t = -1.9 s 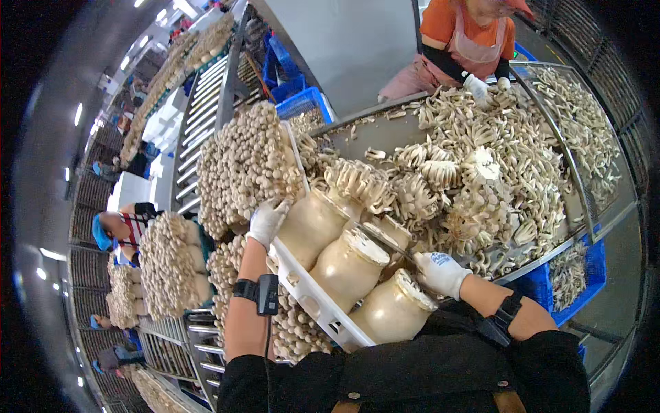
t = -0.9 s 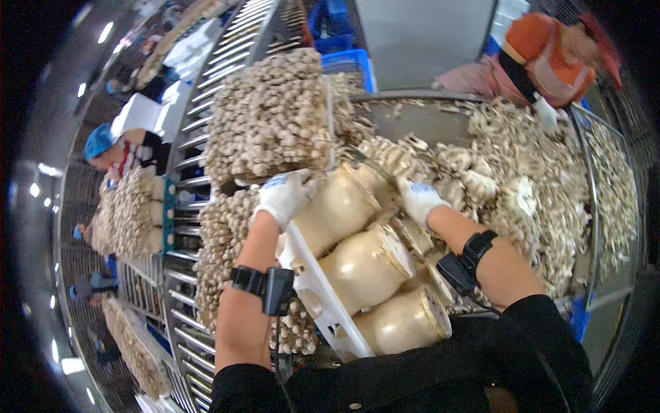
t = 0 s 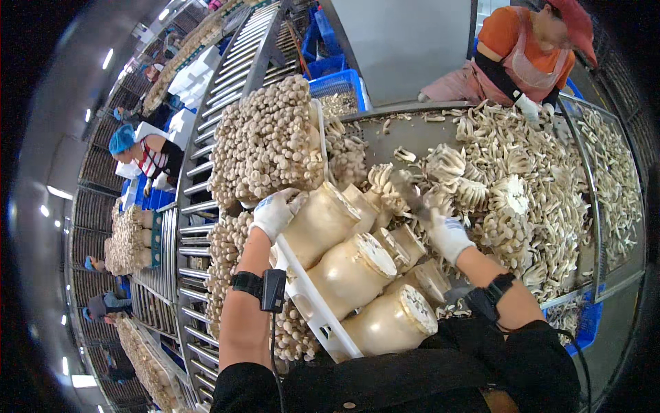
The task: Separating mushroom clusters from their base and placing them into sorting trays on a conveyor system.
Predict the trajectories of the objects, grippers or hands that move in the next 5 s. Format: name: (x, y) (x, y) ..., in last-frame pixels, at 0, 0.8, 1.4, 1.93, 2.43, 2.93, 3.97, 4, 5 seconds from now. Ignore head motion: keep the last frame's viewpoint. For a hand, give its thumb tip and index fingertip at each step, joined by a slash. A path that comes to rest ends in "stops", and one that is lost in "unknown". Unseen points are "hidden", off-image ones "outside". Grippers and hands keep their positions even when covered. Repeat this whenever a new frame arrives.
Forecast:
white tray of mushroom jars: (351, 274) (349, 266) (346, 264) (353, 262) (367, 290) (409, 354) (345, 411) (343, 407) (232, 365)
cleaver with wooden handle: (410, 194) (401, 182) (403, 202) (490, 285) (554, 278) (554, 268) stops
left hand: (306, 197)/(299, 194) (308, 192)/(299, 191) (308, 194)/(297, 189) (281, 190)/(286, 182) (262, 242)/(274, 229) (302, 390)/(302, 375) (363, 383)/(363, 378) (366, 382)/(365, 377) (288, 357)/(295, 358)
right hand: (431, 224)/(435, 217) (422, 198)/(423, 191) (420, 221)/(420, 213) (501, 324)/(505, 317) (521, 314)/(524, 296) (479, 322)/(470, 313) (406, 332)/(408, 326) (404, 329)/(406, 324) (294, 296)/(288, 293)

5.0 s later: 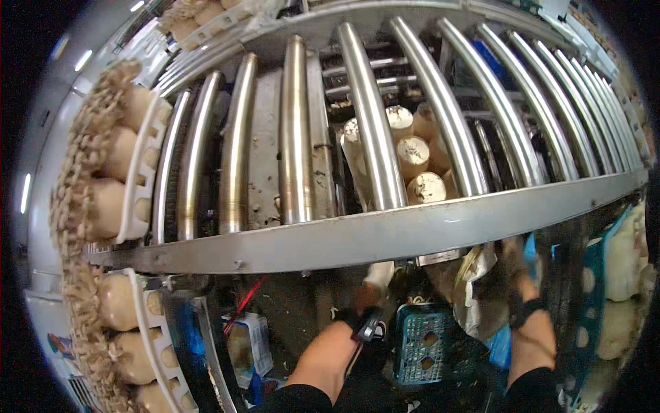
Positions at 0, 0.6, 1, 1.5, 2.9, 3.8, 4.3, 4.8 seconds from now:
white tray of mushroom jars: (402, 165) (372, 320) (372, 320) hidden hidden hidden hidden hidden
small mushroom cluster: (614, 362) (614, 362) (614, 362) (614, 362) (614, 362) hidden (607, 345) (593, 347)
left hand: (393, 259)/(389, 268) outside/(418, 411) outside outside unknown
right hand: (503, 255)/(503, 242) outside outside outside unknown

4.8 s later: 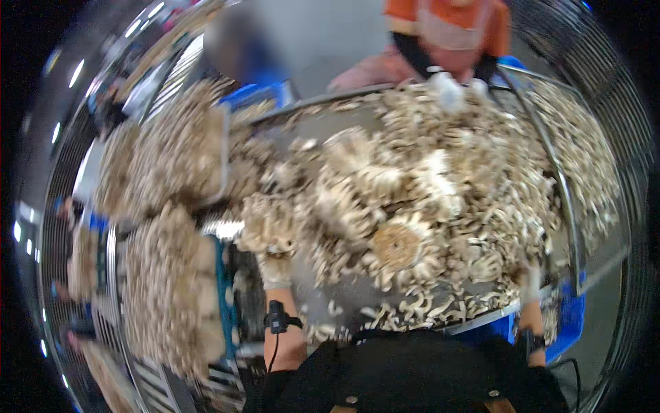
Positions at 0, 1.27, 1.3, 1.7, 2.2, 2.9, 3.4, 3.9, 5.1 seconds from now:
cleaver with wooden handle: hidden (307, 305) (307, 304) (295, 302) (302, 310) (290, 303) stops
small mushroom cluster: (268, 222) (305, 270) (304, 270) (305, 272) (290, 274) (267, 270) stops
small mushroom root base: hidden hidden hidden hidden hidden (292, 307) (279, 306) (271, 310) (275, 330)
left hand: (257, 250)/(264, 243) (296, 289)/(289, 256) (296, 288)/(289, 254) (301, 287)/(292, 255) (290, 289)/(281, 264) (292, 318)/(287, 311) (276, 313)/(269, 293) (274, 312)/(263, 305) (285, 342)/(271, 332)
right hand: (514, 252)/(513, 242) (358, 302)/(351, 296) (356, 301)/(349, 295) (339, 296)/(330, 293) (320, 296)/(316, 292) (327, 315)/(328, 310) (326, 304)/(325, 299) (323, 317)/(324, 310) (321, 308)/(322, 301)

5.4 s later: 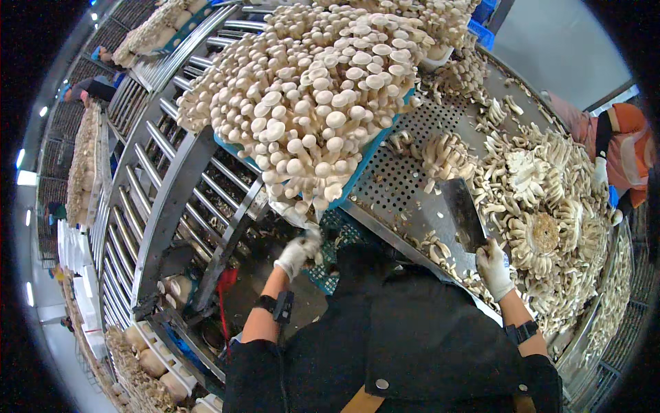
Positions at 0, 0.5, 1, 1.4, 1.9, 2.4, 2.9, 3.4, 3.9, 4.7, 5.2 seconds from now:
cleaver with wooden handle: (464, 215) (484, 250) (470, 293) (458, 278) (441, 251) (513, 228) (457, 254) (534, 247) (544, 274) (501, 273) (492, 274)
large mushroom cluster: (538, 237) (538, 237) (543, 248) (538, 248) (569, 233) (492, 190) (459, 172) (494, 229) (501, 252) (485, 244) (489, 250)
round brown mushroom root base: (544, 233) (544, 233) (548, 234) (539, 238) (566, 220) (537, 227) (506, 233) (476, 238) hidden hidden hidden
left hand: (312, 245)/(313, 243) (387, 257)/(386, 256) (524, 252)/(552, 234) (523, 248)/(547, 231) (549, 236)/(578, 205) (487, 192)/(483, 175) (442, 198)/(439, 172) (486, 251)/(471, 210) (493, 259)/(509, 207) (471, 223)/(479, 229) (492, 238)/(482, 223)
right hand: (478, 249)/(480, 245) (490, 287)/(493, 282) (483, 318)/(485, 314) (474, 302)/(471, 298) (457, 274)/(452, 269) (515, 253)/(515, 247) (474, 278)/(470, 268) (537, 276)/(539, 272) (534, 306)/(535, 306) (516, 307)/(515, 299) (512, 299)/(512, 288)

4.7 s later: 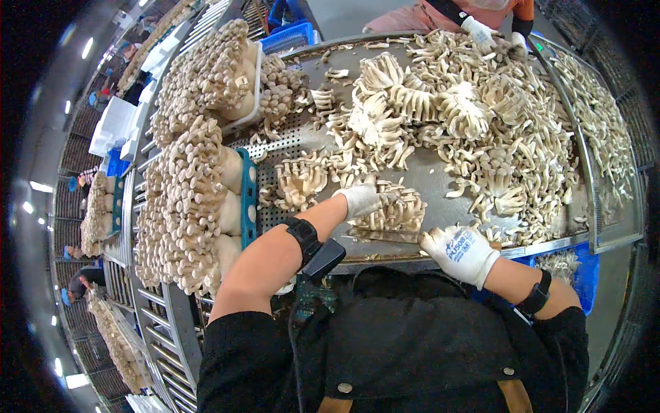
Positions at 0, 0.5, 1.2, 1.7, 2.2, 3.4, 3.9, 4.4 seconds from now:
cleaver with wooden handle: (390, 235) (401, 233) (379, 235) (383, 189) (395, 202) (566, 225) hidden hidden
large mushroom cluster: (393, 210) (400, 211) (398, 207) (379, 163) (380, 173) stops
round brown mushroom root base: hidden hidden hidden (382, 215) (378, 240) (328, 249) (318, 313) hidden
left hand: (365, 205)/(382, 201) (396, 199)/(384, 192) (389, 206)/(384, 193) (375, 226)/(363, 188) (375, 246)/(354, 232) (305, 256)/(324, 239) (297, 319)/(308, 302) (268, 292)/(270, 289)
right hand: (438, 251)/(433, 244) (445, 240)/(437, 230) (415, 233)/(414, 229) (414, 200)/(413, 197) (434, 217)/(433, 211) (567, 246)/(571, 240) (563, 191)/(562, 180) (544, 203)/(542, 183)

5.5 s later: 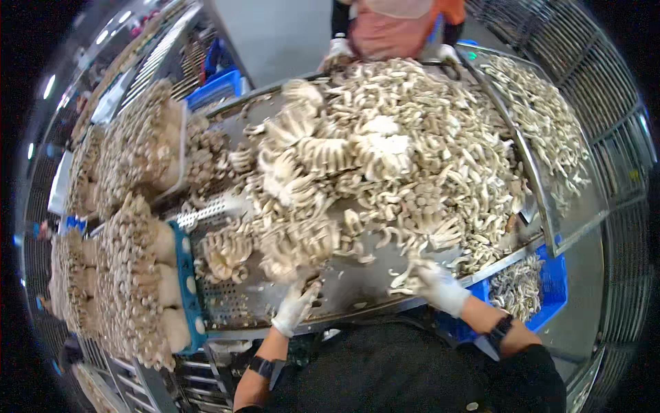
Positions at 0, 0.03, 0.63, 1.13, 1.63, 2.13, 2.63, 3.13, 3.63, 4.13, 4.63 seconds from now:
large mushroom cluster: (299, 246) (298, 248) (288, 239) (299, 255) (291, 257) (274, 258) stops
handful of loose mushrooms: hidden hidden hidden hidden hidden hidden (372, 159) (505, 235) (525, 288) (504, 321) hidden
left hand: (318, 284)/(318, 276) (319, 286)/(319, 278) (284, 257)/(290, 253) (353, 259)/(345, 253) (317, 264)/(307, 257) (323, 278)/(320, 271) (334, 277)/(330, 269) (369, 251)/(352, 228) (369, 181)/(372, 166) (507, 241)/(499, 217) (438, 233)/(434, 228)
right hand: (415, 285)/(411, 267) (433, 285)/(431, 266) (413, 251)/(412, 244) (492, 278)/(488, 267) (390, 185)/(398, 159) (405, 158)/(399, 152) (387, 166)/(377, 160) (504, 244)/(491, 224) (516, 292)/(525, 280) (499, 324)/(502, 319) (450, 250)/(453, 241)

